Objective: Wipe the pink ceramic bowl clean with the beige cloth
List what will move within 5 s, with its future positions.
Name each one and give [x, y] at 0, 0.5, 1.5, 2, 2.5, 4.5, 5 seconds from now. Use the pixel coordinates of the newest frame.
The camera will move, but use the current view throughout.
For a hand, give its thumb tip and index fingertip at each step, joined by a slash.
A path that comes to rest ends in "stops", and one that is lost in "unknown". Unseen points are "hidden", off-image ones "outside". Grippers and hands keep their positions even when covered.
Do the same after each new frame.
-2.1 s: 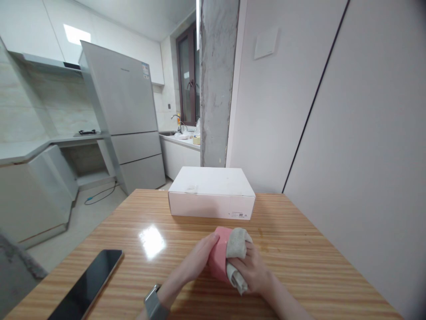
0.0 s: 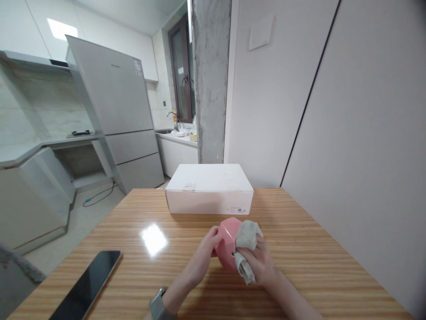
pink ceramic bowl: [228, 242] [215, 250] [217, 232] [224, 236] [224, 233] [233, 252] [227, 235]
beige cloth: [247, 244] [233, 248] [236, 230] [240, 225] [240, 222] [237, 222] [242, 220]
left hand: [220, 230]/[229, 232] [212, 222]/[225, 227] [205, 220]/[215, 213] [214, 224]/[217, 215] [227, 245]/[209, 215] [218, 230]/[228, 239] [212, 226]/[223, 227]
right hand: [237, 263]/[230, 254] [229, 269]/[219, 254] [235, 226]/[228, 221] [240, 221]/[231, 217] [239, 232]/[233, 222] [244, 221]/[238, 215] [240, 231]/[235, 223]

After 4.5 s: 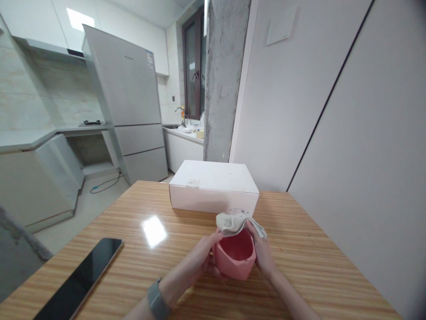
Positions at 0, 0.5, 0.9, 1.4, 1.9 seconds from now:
pink ceramic bowl: [234, 254] [229, 236] [230, 244] [228, 231] [228, 227]
beige cloth: [240, 224] [245, 222] [245, 217] [244, 215] [248, 214]
left hand: [220, 230]/[229, 240] [215, 225]/[226, 227] [216, 227]/[226, 226] [220, 234]/[219, 222] [215, 225]/[213, 218]
right hand: [248, 223]/[242, 217] [243, 233]/[237, 224] [252, 218]/[241, 213] stops

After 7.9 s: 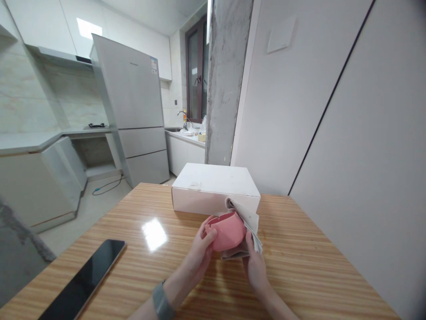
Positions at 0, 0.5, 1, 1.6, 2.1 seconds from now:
pink ceramic bowl: [226, 231] [218, 234] [226, 229] [229, 236] [222, 239]
beige cloth: hidden [230, 229] [245, 229] [248, 226] [236, 225]
left hand: [214, 227]/[216, 217] [212, 223]/[223, 218] [222, 234]/[222, 222] [221, 234]/[216, 221] [218, 228]/[227, 220]

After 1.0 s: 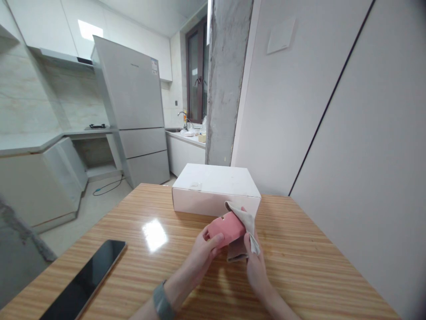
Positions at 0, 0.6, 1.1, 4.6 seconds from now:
pink ceramic bowl: [226, 229] [229, 236] [222, 240] [290, 248]
beige cloth: [246, 229] [247, 227] [235, 225] outside
left hand: [222, 234]/[222, 223] [222, 234]/[216, 221] [218, 228]/[227, 221] [305, 273]/[273, 222]
right hand: [246, 235]/[246, 214] [248, 232]/[244, 216] [238, 253]/[229, 230] [322, 301]/[333, 306]

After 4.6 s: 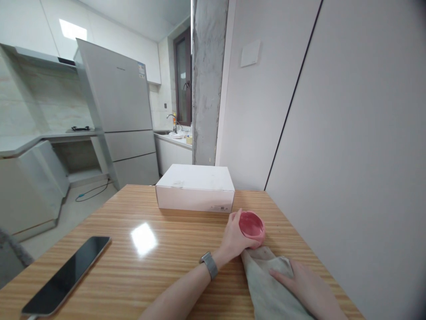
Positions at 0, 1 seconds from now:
beige cloth: [273, 284] [285, 283]
left hand: [262, 247]/[242, 210] [235, 239]/[242, 232]
right hand: [276, 268]/[285, 272] [249, 255]/[246, 258]

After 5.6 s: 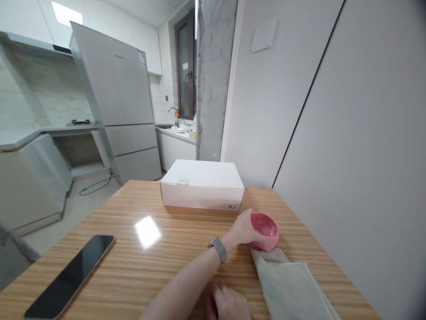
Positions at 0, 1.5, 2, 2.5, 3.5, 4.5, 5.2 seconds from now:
pink ceramic bowl: [264, 230] [157, 214] stops
beige cloth: [292, 288] [296, 294] [148, 277] [115, 281] stops
left hand: [274, 246]/[262, 217] [275, 290]/[262, 278] [137, 262]/[136, 260] [162, 271]/[162, 271] [204, 288]/[207, 295] stops

